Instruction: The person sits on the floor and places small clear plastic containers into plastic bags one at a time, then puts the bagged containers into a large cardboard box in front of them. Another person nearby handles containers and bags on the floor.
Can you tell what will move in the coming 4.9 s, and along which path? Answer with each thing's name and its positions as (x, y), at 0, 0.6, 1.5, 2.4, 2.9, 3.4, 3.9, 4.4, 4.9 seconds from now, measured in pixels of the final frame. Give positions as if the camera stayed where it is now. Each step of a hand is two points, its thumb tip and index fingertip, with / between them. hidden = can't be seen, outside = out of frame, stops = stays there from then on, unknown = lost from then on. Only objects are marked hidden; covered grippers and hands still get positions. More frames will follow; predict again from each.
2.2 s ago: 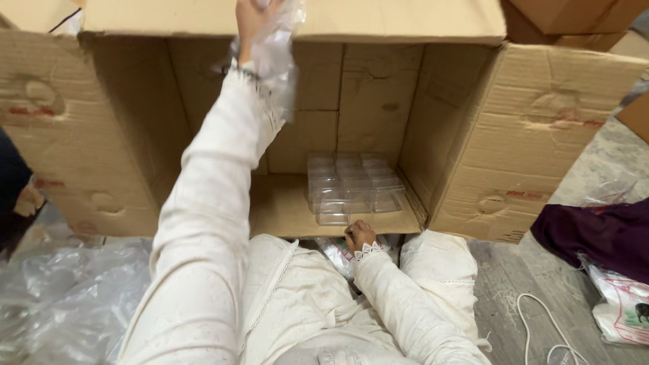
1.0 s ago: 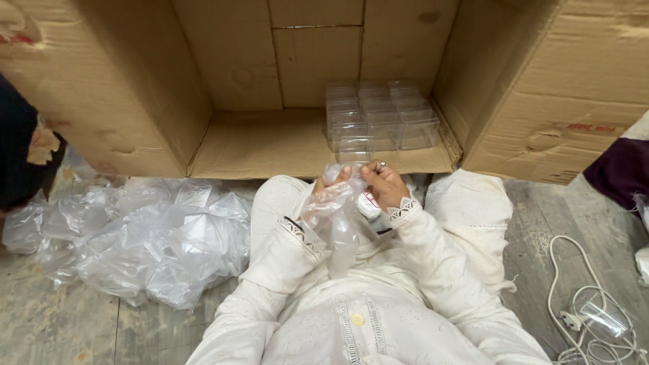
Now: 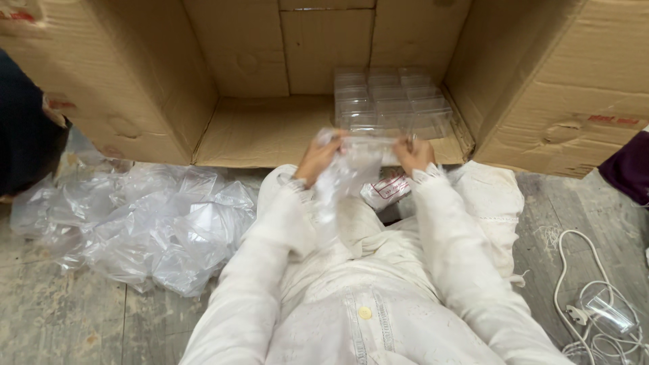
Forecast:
small clear plastic container: (362, 141) (357, 158) (180, 215) (213, 225) stops
small clear plastic container: hidden hidden (373, 116) (394, 139) stops
clear plastic bag: (365, 157) (356, 175) (171, 218) (204, 233) stops
clear plastic bag: hidden hidden hidden hidden (354, 191) (351, 201) (358, 198) (370, 191) (393, 141)
bunch of clear plastic bags: (330, 182) (341, 197) (154, 272) (325, 169) (331, 171) (330, 175) (330, 176) (337, 216) (353, 164)
left hand: (341, 136)/(346, 134) (337, 142)/(341, 144) (150, 209)/(145, 237) (341, 146)/(341, 134) (350, 168)/(351, 170) (355, 179)/(352, 161) (358, 176)/(351, 180) (358, 199)/(360, 194) (372, 170)/(371, 164)
right hand: (390, 143)/(390, 146) (377, 141)/(379, 154) (352, 129)/(360, 102) (354, 170)/(353, 153) (376, 163)/(372, 166) (371, 178)/(365, 173) (379, 174)/(378, 175) (396, 166)/(395, 170) (420, 136)/(421, 140)

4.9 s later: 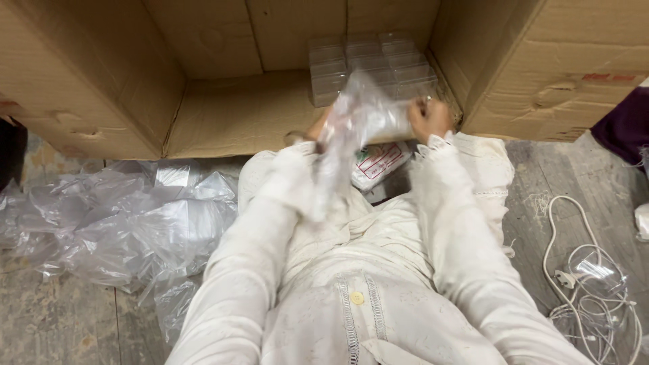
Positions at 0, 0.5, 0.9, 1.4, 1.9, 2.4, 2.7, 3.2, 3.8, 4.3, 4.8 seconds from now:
small clear plastic container: (381, 118) (371, 133) (331, 183) (169, 222) (186, 222) stops
small clear plastic container: hidden hidden hidden (321, 94) (381, 112) (382, 115) (382, 115) (382, 115) (382, 115) (373, 121) (366, 126)
clear plastic bag: (377, 115) (365, 133) (330, 185) (164, 219) (178, 226) stops
clear plastic bag: hidden hidden hidden hidden hidden (336, 175) (346, 165) (347, 170) (358, 171) (375, 142) (362, 130)
bunch of clear plastic bags: (337, 142) (338, 142) (294, 228) (141, 267) (293, 155) (309, 149) (315, 143) (319, 151) (330, 158) (342, 148) (346, 138)
left hand: (357, 147)/(355, 141) (364, 147)/(359, 141) (303, 180)/(308, 188) (142, 217)/(116, 239) (278, 118)/(297, 113) (328, 142)/(322, 146) (330, 139)/(332, 146) (336, 144)/(336, 143) (340, 150)/(345, 163) (346, 166)/(351, 160) (346, 166)/(347, 148)
right hand: (405, 107)/(406, 111) (384, 106)/(385, 115) (318, 139)/(316, 139) (312, 101)/(313, 69) (372, 110)/(378, 94) (356, 140)/(353, 143) (362, 139)/(359, 142) (363, 143)/(362, 152) (376, 142)/(374, 150) (412, 120)/(415, 112) (386, 119)/(382, 119)

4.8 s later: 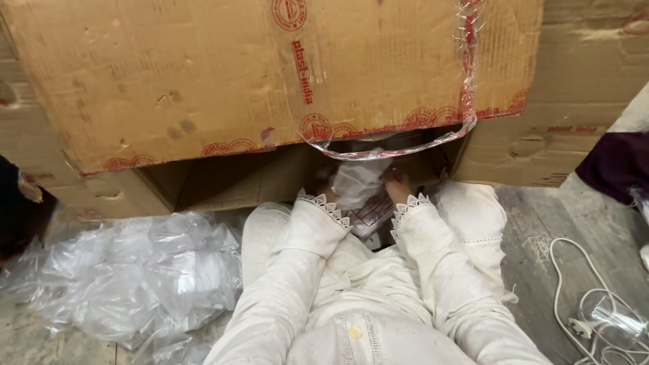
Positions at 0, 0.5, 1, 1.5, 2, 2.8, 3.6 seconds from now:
large cardboard box: (304, 101) (304, 101) (304, 101) (287, 92) (296, 81) (301, 86) (299, 108)
small clear plastic container: (362, 176) (347, 260) (166, 276) stops
small clear plastic container: hidden hidden hidden (362, 166) (358, 175) (347, 166) (347, 166)
clear plastic bag: (359, 179) (345, 255) (163, 280) stops
bunch of clear plastic bags: (345, 188) (226, 251) (80, 328) (118, 174) outside (199, 210) (204, 227)
left hand: (346, 213)/(346, 197) (328, 270)/(340, 244) (171, 247)/(134, 253) (260, 34)/(244, 22) outside (247, 194)/(248, 183) (240, 202)/(233, 202)
right hand: (383, 169)/(379, 169) (322, 210)/(321, 206) (376, 169)/(382, 151) (380, 199)/(382, 184) (359, 162)/(377, 155) (364, 182)/(355, 151) (366, 185)/(353, 156)

